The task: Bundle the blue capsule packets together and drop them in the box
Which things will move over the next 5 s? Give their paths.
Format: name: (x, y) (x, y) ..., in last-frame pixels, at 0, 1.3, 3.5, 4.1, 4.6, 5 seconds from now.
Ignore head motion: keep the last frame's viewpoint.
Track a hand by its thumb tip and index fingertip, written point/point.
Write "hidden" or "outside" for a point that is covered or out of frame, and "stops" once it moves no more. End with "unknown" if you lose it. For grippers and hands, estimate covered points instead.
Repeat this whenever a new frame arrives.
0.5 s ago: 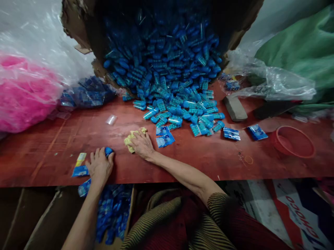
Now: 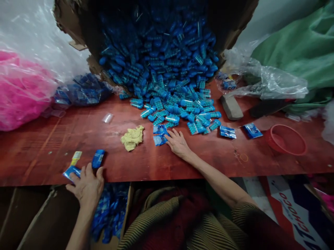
bunch of loose blue packets: (160, 138) (160, 138) (165, 142) (163, 142) (162, 147) (162, 143)
left hand: (103, 168)/(92, 163) (163, 142)/(160, 144) (156, 143)/(149, 138) (167, 148)/(164, 149) (168, 150)/(164, 151) (167, 145)/(161, 148)
right hand: (167, 141)/(164, 136) (165, 139)/(165, 139) (168, 140)/(168, 143) (168, 140)/(169, 145) (169, 137)/(166, 141) (170, 140)/(166, 132)

